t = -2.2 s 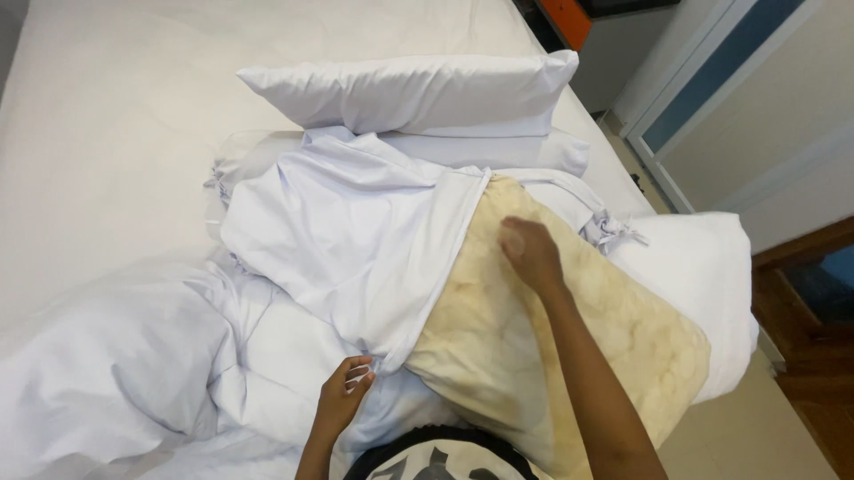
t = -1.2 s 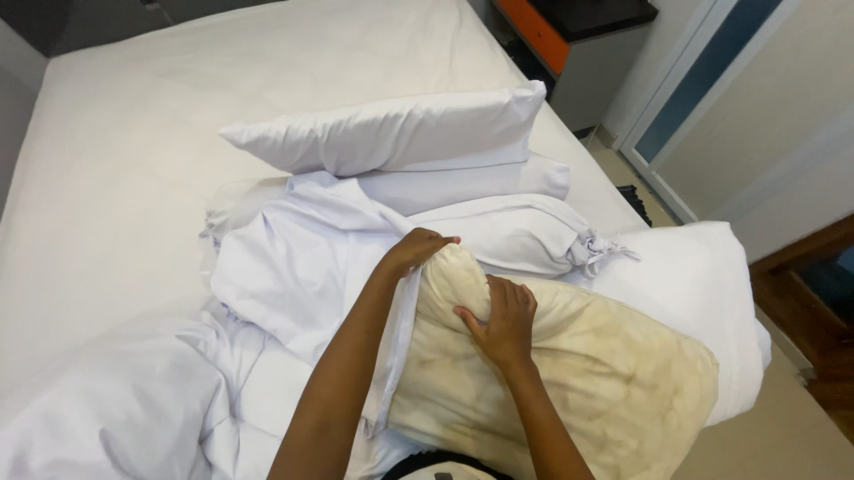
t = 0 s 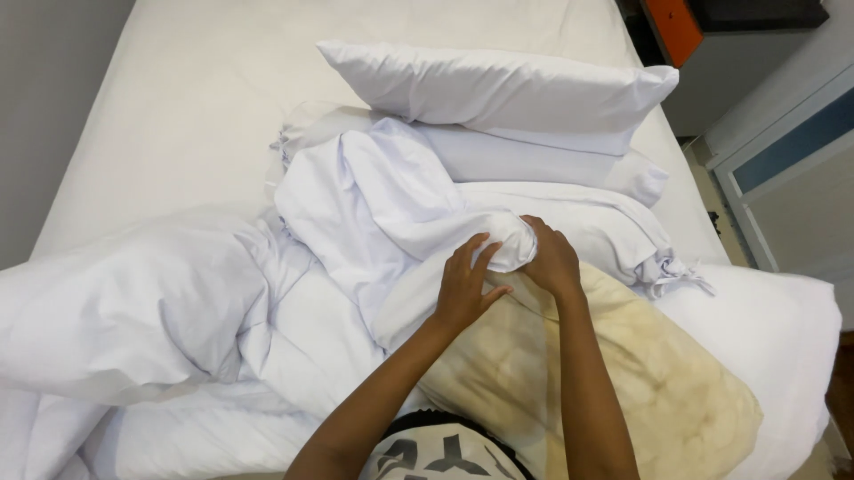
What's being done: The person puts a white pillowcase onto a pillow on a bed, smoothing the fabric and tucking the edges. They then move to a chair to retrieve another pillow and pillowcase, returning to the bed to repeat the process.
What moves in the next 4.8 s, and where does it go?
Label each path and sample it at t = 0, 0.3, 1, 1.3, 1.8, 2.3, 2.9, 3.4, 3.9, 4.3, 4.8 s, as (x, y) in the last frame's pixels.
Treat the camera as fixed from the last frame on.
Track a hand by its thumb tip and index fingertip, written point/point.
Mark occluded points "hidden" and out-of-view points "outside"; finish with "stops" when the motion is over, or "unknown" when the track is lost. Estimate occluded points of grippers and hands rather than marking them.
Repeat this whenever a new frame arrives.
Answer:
stained yellowish pillow: (587, 373) (565, 378) (598, 367) (579, 370) (570, 379) (583, 372) (590, 393) (579, 363) (562, 357) stops
white pillowcase: (387, 227) (375, 235) (409, 229) (406, 230) (393, 240) (402, 247) (462, 247) (443, 248) (433, 248) (392, 237) (406, 260)
left hand: (508, 286)/(501, 242) (498, 263)/(502, 263) (435, 353)/(424, 308) (400, 354)/(397, 333) (389, 350)/(394, 341) (493, 386)/(491, 370) (475, 339)/(476, 338) (457, 380)/(442, 385) (473, 318)/(474, 293) (476, 206)/(454, 216) (537, 292)/(520, 292)
right hand: (507, 267)/(519, 220) (517, 281)/(522, 245) (509, 285)/(525, 259) (422, 396)/(435, 331) (432, 354)/(446, 341) (492, 277)/(500, 278) (512, 299)/(529, 305) (496, 334)/(491, 323) (531, 262)/(567, 260) (483, 276)/(517, 268) (490, 263)/(498, 238)

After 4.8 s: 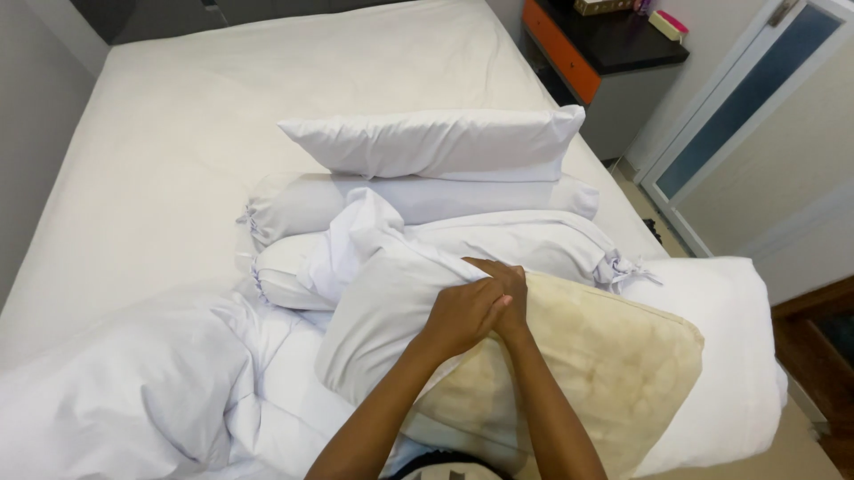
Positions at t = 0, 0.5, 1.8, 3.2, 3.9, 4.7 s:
stained yellowish pillow: (540, 367) (616, 300) (553, 341) (571, 335) (577, 337) (565, 329)
white pillowcase: (387, 293) (402, 215) (396, 288) (412, 281) (436, 281) (447, 269)
left hand: (508, 302)/(494, 306) (435, 274)/(395, 249) (400, 294)/(397, 285) (469, 328)/(460, 321) (447, 386)/(438, 365) (427, 368)/(425, 358)
right hand: (464, 286)/(467, 262) (442, 262)/(434, 257) (500, 278)/(509, 262) (530, 272)/(524, 263) (531, 276)/(542, 262) (476, 376)/(474, 347)

